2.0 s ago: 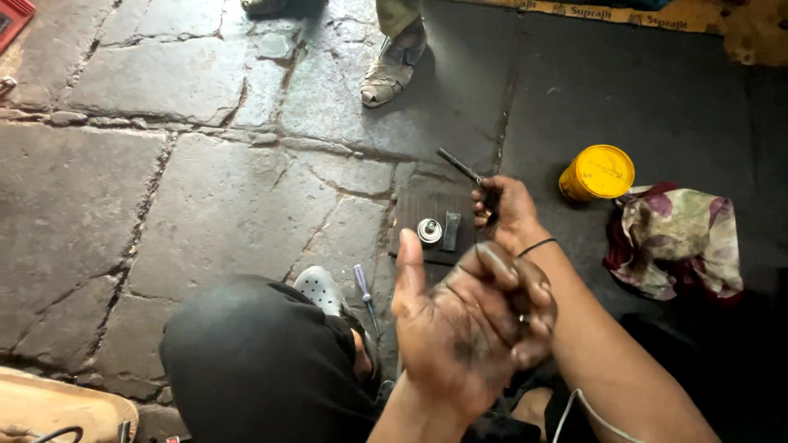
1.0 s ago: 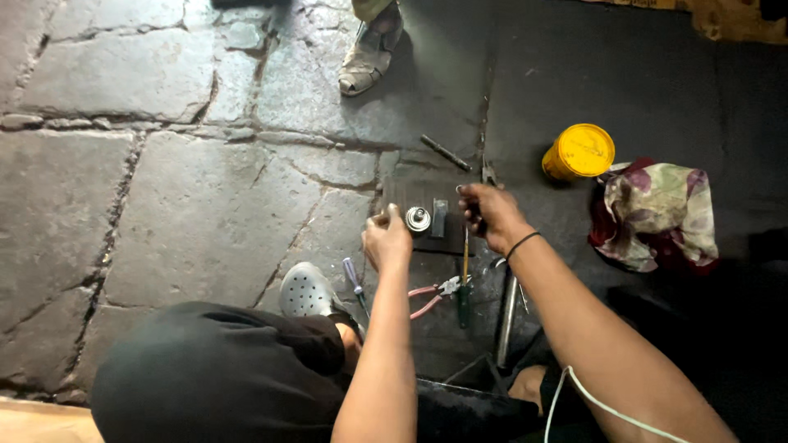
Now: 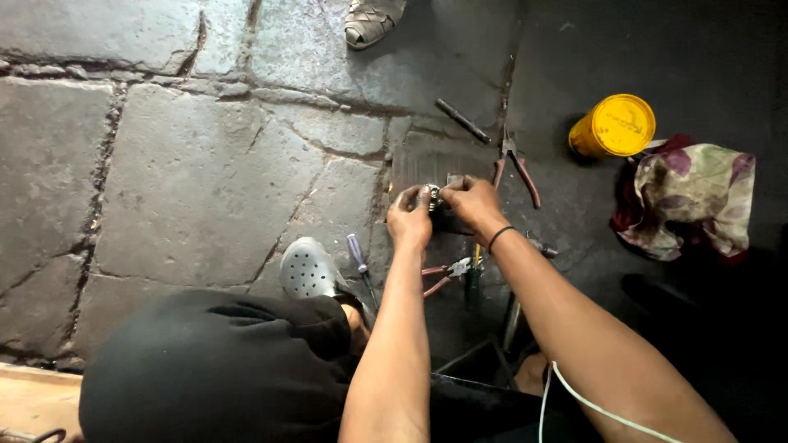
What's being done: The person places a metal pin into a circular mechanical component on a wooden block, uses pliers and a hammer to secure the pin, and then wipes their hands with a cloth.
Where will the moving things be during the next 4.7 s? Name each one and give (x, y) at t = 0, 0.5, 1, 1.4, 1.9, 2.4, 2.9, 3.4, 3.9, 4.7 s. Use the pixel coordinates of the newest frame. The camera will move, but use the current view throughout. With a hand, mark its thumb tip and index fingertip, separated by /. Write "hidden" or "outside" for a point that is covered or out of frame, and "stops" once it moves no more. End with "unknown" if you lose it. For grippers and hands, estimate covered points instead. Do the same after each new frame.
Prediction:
round toothed metal gear assembly: (432, 198) (429, 195) (424, 201) (424, 202) (420, 199) (417, 188) (412, 182) stops

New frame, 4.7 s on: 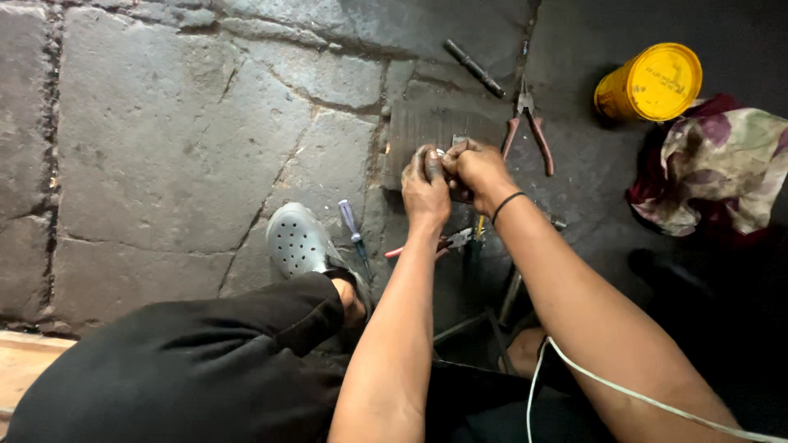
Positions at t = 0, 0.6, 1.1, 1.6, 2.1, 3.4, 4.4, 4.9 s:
small brass bushing: hidden hidden hidden (455, 150) (449, 153) (437, 156) (457, 144) (463, 150)
right hand: (446, 160)/(448, 157) (459, 151)/(452, 157) (471, 156)/(463, 138) (451, 162)/(453, 142) (446, 163)/(449, 147) (443, 163)/(445, 148) (461, 144)/(458, 138) (467, 150)/(465, 143)

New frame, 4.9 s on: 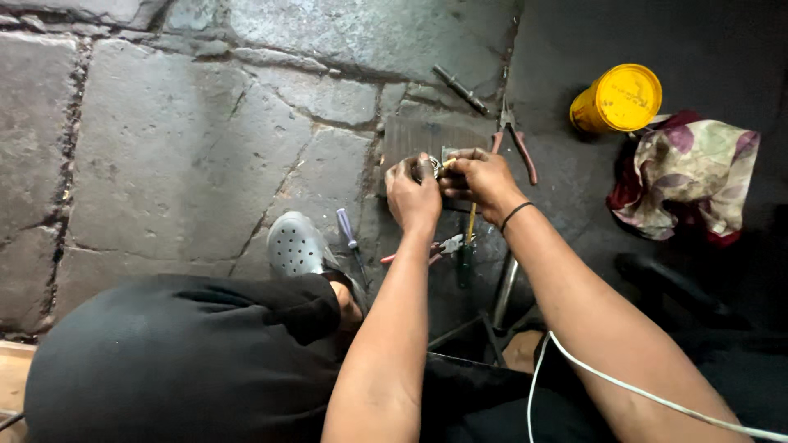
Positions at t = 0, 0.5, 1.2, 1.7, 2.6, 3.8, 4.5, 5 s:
red-handled combination pliers: (441, 249) (441, 249) (445, 244) (453, 251) (439, 217) (449, 177) stops
small brass bushing: (449, 162) (495, 197) stops
left hand: (423, 157)/(416, 161) (445, 167)/(412, 142) (413, 200)/(385, 161) (438, 213)/(417, 215) (430, 191)/(396, 178) (426, 246)/(393, 196) (428, 245)/(395, 202) (427, 248)/(397, 209)
right hand: (454, 163)/(452, 157) (498, 192)/(493, 198) (432, 253)/(436, 266) (440, 243)/(442, 247) (408, 216)/(404, 217) (438, 172)/(425, 170) (437, 172)/(423, 172) (436, 176)/(422, 177)

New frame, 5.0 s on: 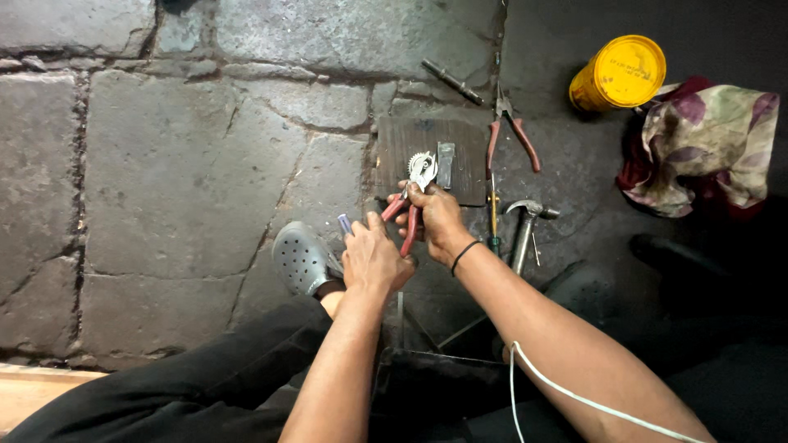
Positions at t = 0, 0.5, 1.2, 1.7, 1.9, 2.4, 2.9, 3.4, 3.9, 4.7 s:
steel claw hammer: (523, 241) (523, 241) (523, 241) (523, 241) (523, 241) (523, 241) (523, 241) (523, 241) (523, 241) (516, 173)
left hand: (405, 260)/(374, 222) (410, 259)/(376, 225) (409, 257)/(377, 229) (408, 255)/(376, 229) (413, 250)/(376, 229) (416, 236)/(384, 222) (425, 241)/(383, 223) (405, 244)/(378, 217) (404, 250)/(369, 202) (403, 249)/(371, 207)
right hand: (412, 185)/(400, 186) (410, 186)/(401, 187) (410, 187)/(400, 187) (410, 186)/(401, 187) (410, 186)/(401, 186) (410, 186)/(400, 187) (408, 187)/(399, 187) (406, 186)/(396, 190) (456, 195)/(468, 200) (498, 185)/(517, 180)

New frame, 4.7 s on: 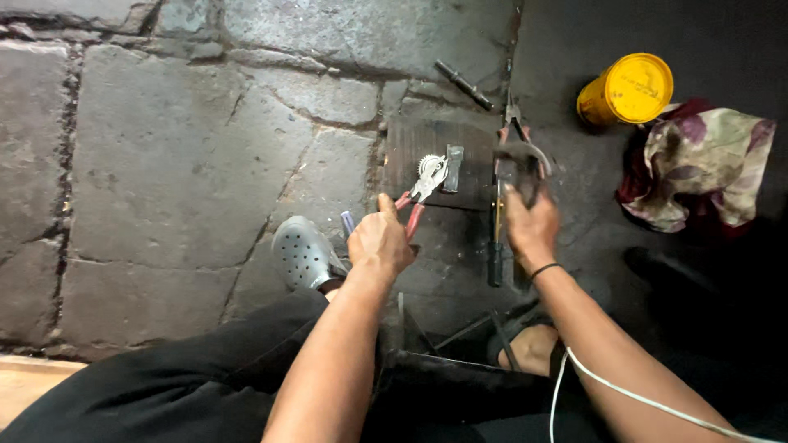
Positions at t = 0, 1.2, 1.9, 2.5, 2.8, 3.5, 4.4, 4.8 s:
steel claw hammer: (527, 178) (507, 151) (478, 177) (482, 173) (524, 132) (485, 236) (478, 284) (478, 284)
left hand: (414, 250)/(383, 207) (403, 246)/(378, 194) (403, 248)/(377, 192) (399, 234)/(380, 196) (401, 242)/(379, 194) (402, 241)/(379, 189) (402, 237)/(380, 189) (397, 237)/(379, 190)
right hand: (510, 190)/(527, 186) (481, 168)/(501, 150) (468, 187)/(487, 177) (474, 183)/(494, 174) (490, 157)/(504, 136) (476, 240)/(499, 232) (429, 184)/(430, 189) (427, 186)/(427, 191)

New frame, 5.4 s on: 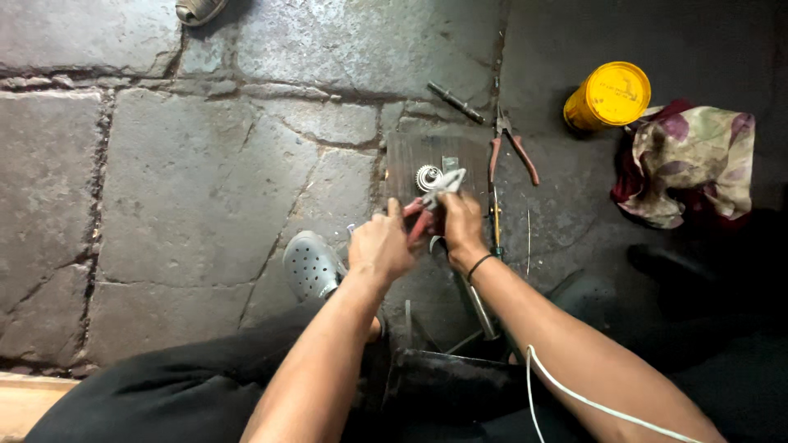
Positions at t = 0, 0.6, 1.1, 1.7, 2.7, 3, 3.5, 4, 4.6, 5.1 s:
left hand: (419, 243)/(389, 208) (437, 248)/(387, 192) (422, 249)/(374, 200) (414, 247)/(373, 201) (411, 243)/(376, 207) (413, 244)/(378, 208) (411, 244)/(375, 203) (411, 243)/(377, 209) stops
right hand: (443, 194)/(437, 197) (440, 186)/(434, 194) (420, 189)/(416, 196) (417, 189)/(412, 200) stops

